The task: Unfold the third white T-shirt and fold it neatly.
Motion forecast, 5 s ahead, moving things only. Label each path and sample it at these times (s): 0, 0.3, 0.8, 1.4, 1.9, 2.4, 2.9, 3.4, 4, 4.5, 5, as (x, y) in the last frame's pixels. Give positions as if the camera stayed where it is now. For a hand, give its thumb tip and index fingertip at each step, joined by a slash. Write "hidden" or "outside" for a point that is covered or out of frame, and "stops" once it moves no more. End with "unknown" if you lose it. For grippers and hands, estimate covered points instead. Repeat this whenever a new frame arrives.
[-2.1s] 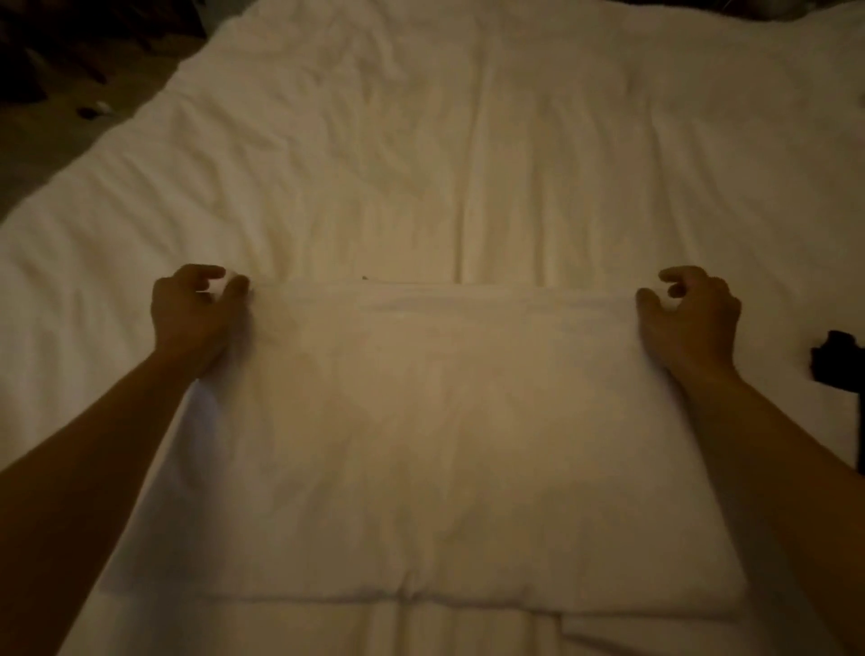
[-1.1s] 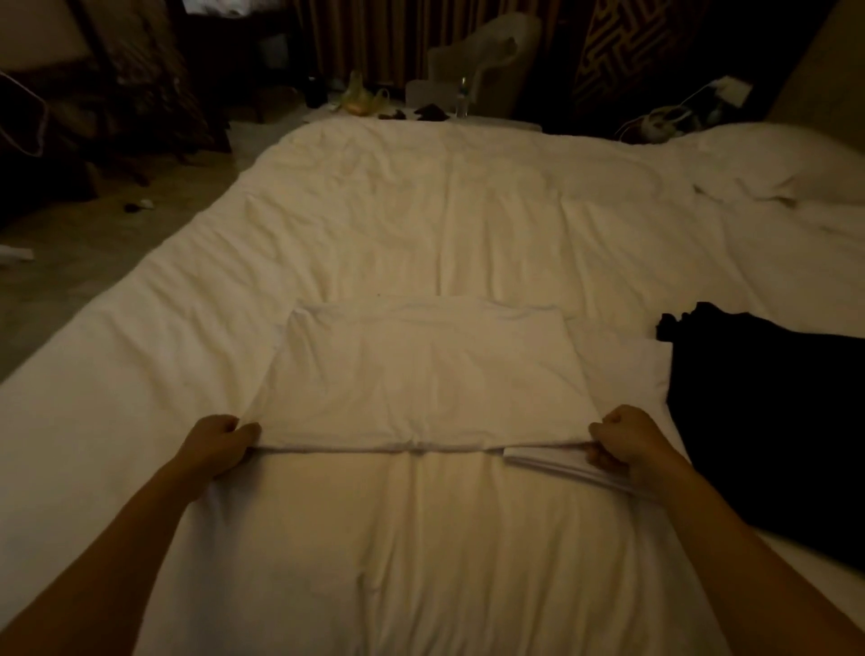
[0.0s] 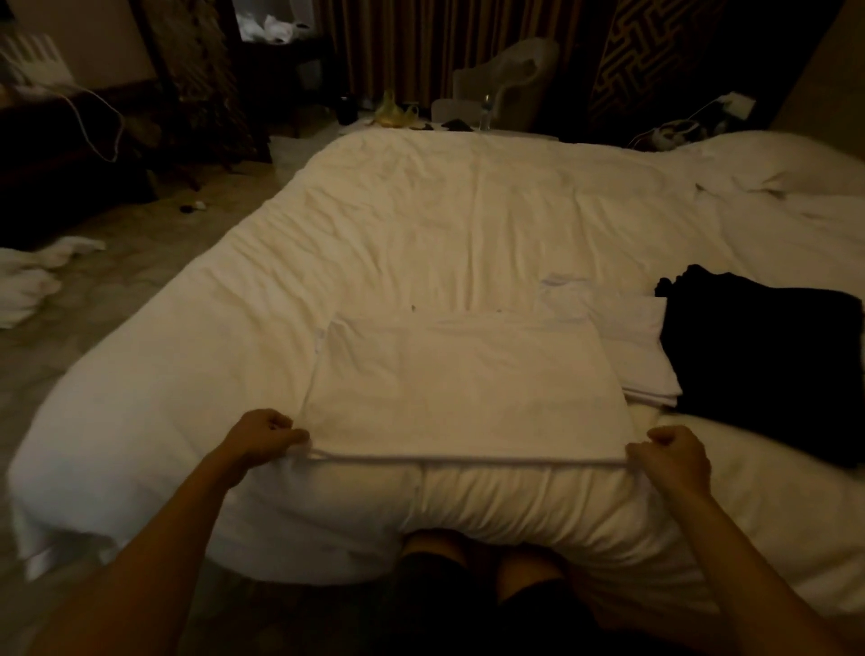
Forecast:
white T-shirt: (462, 387) (455, 383) (444, 379) (474, 367) (545, 385) (557, 390) (544, 386) (559, 427) (660, 439) (617, 400) (651, 193)
left hand: (304, 436)/(290, 441) (304, 367)/(293, 380) (340, 328)/(316, 348) (392, 277)/(384, 289) (570, 286)/(559, 292) (570, 308)/(557, 311) (487, 411)/(464, 422) (478, 464)/(463, 446) (588, 277)/(589, 278) (575, 293)/(566, 287) (597, 167)/(590, 160)
right hand: (631, 451)/(648, 442) (464, 423)/(467, 415) (302, 473)/(305, 451) (405, 390)/(408, 393) (614, 427)/(620, 439) (618, 449)/(642, 433) (627, 448)/(631, 457) (652, 502)/(650, 448) (846, 335)/(863, 309) (704, 322)/(708, 305) (728, 186)/(734, 173)

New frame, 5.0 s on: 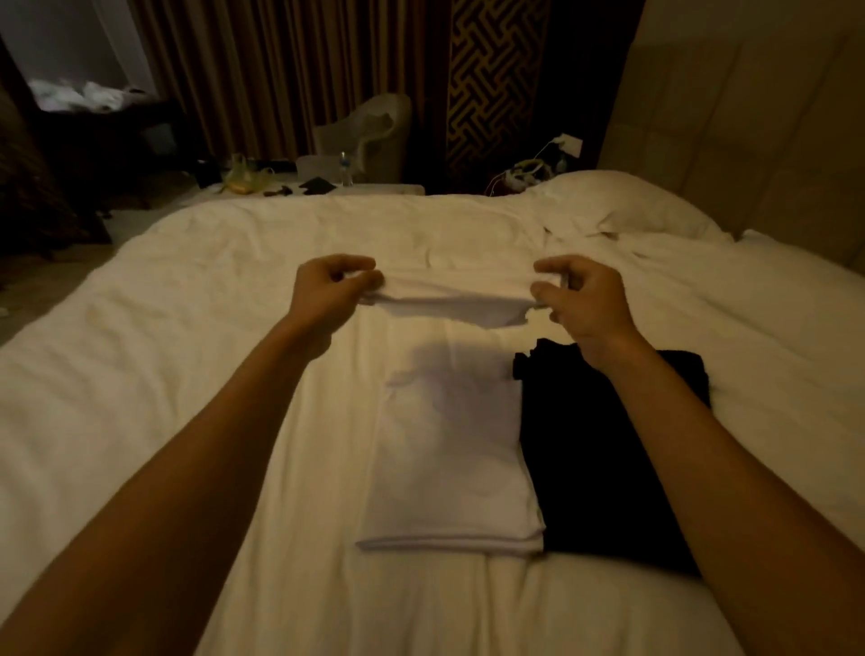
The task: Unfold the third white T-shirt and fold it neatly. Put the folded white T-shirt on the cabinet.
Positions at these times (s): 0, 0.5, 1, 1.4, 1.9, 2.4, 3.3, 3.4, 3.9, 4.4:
white T-shirt: (457, 295) (457, 451) (455, 460) (454, 456) (446, 506) (432, 621) (529, 424) (599, 359) hidden hidden
left hand: (379, 278)/(373, 267) (392, 515)/(374, 501) (388, 508)/(365, 527) (392, 507)/(373, 518) (369, 569)/(348, 582) outside/(312, 647) (392, 332)/(387, 288) (421, 264)/(418, 215) outside unknown
right hand: (532, 284)/(534, 268) (533, 525)/(531, 508) (522, 529)/(541, 525) (515, 527)/(539, 528) (504, 595)/(510, 596) outside (713, 354)/(700, 304) (841, 298)/(828, 241) unknown

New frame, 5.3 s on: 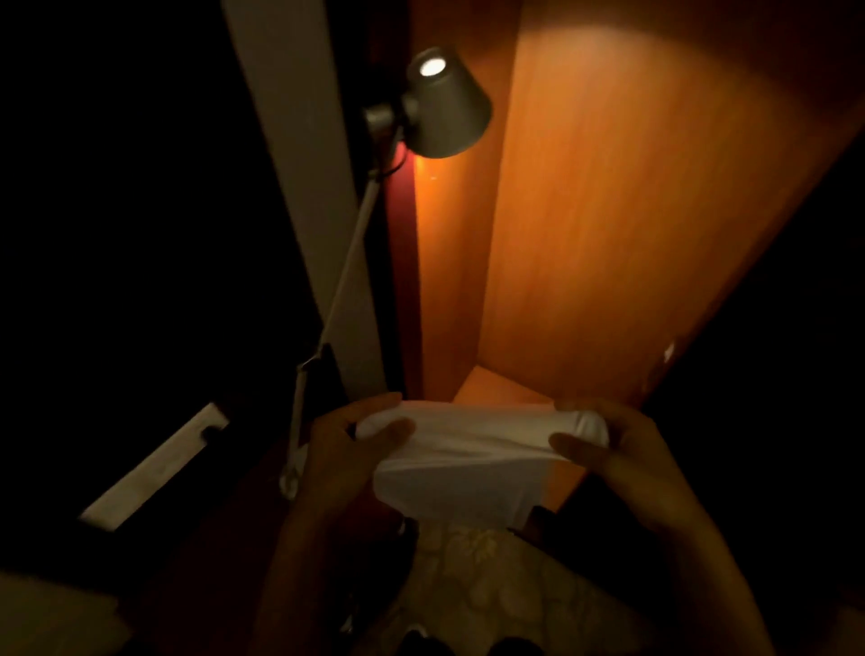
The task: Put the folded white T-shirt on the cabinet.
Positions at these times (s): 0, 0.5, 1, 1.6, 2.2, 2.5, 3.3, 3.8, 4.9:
white T-shirt: (473, 457) (514, 369) (502, 404) (495, 417) (493, 409) (492, 417) (488, 399) stops
left hand: (409, 425)/(399, 398) (478, 352)/(474, 334) (484, 389)/(482, 374) (483, 389)/(482, 377) (467, 418)/(467, 410) (463, 428)/(462, 420) (472, 414)/(466, 397) (481, 401)/(476, 385) (396, 365)/(371, 343)
right hand: (555, 443)/(557, 413) (560, 374)/(569, 357) (532, 409)/(538, 400) (523, 405)/(527, 397) (503, 437)/(505, 429) (496, 449)/(500, 441) (483, 424)/(503, 412) (497, 408)/(513, 396) (447, 357)/(453, 331)

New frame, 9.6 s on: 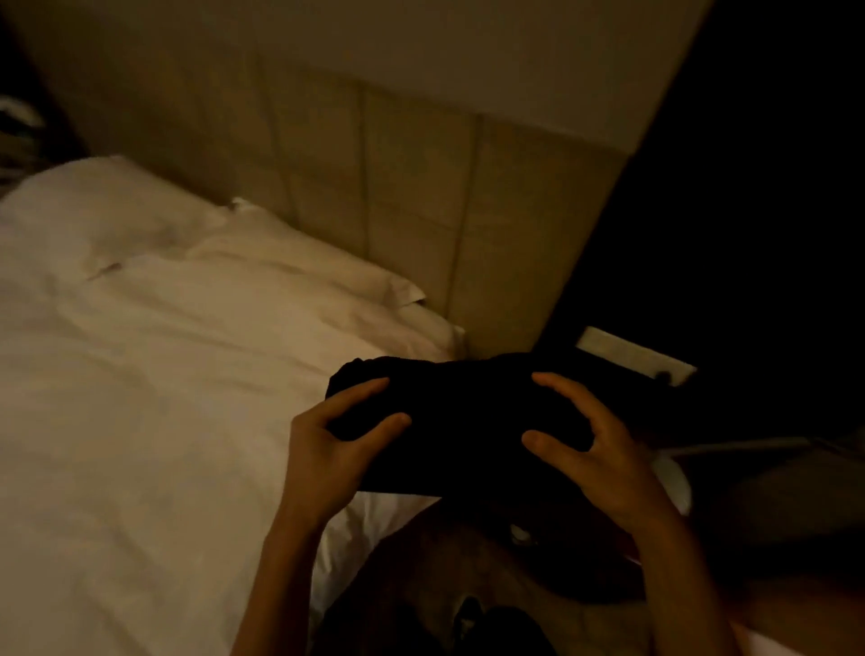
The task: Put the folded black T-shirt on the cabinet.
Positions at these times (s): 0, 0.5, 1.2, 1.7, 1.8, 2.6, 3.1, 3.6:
folded black T-shirt: (459, 426) outside outside outside outside outside outside outside
left hand: (403, 420)/(390, 383) (857, 568)/(860, 518) outside outside outside outside outside outside
right hand: (529, 437)/(532, 380) outside outside outside outside outside outside outside

